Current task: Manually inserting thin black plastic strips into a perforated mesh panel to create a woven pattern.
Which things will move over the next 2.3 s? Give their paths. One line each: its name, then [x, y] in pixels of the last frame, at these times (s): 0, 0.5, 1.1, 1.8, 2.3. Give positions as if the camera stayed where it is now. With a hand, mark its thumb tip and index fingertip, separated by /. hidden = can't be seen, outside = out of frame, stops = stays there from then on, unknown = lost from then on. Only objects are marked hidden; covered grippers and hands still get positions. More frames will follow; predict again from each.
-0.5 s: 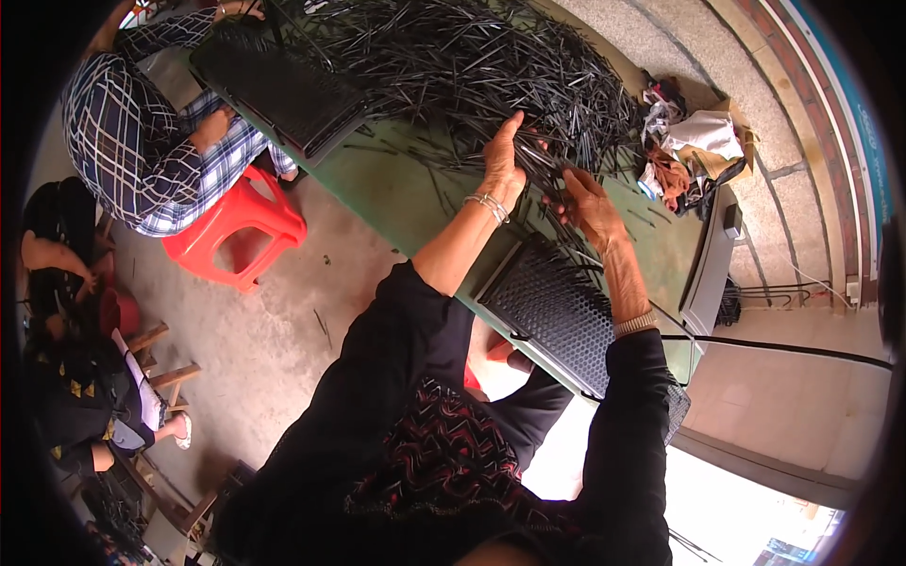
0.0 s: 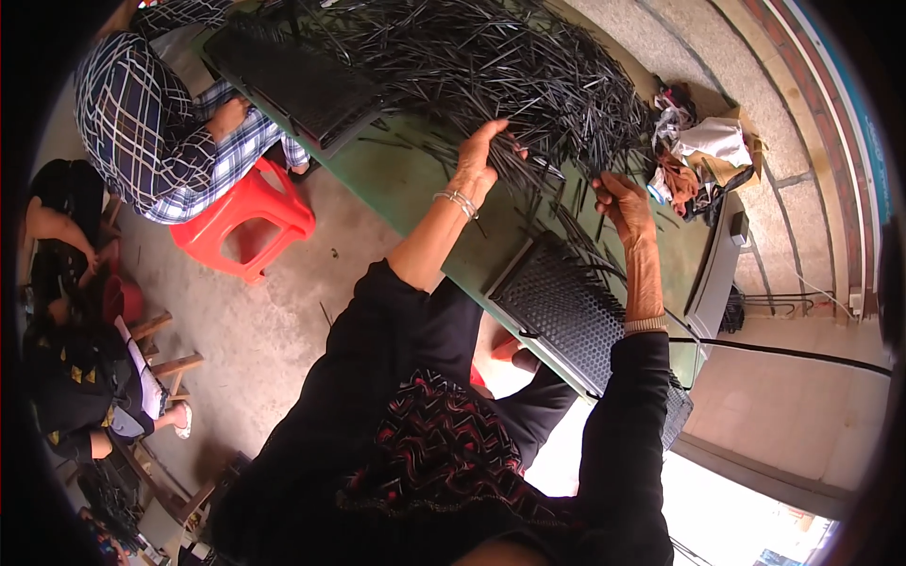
bundle of thin black plastic strips: [520, 164] [520, 179] [527, 167] [525, 190] [516, 170]
left hand: [505, 118]/[507, 128] [521, 147]/[526, 150] [526, 192]/[518, 167] [530, 211]/[520, 189] [527, 187]/[525, 180]
right hand: [602, 172]/[597, 171] [529, 166]/[537, 154] [504, 161]/[533, 155] [563, 148]/[540, 154] [533, 151]/[526, 154]

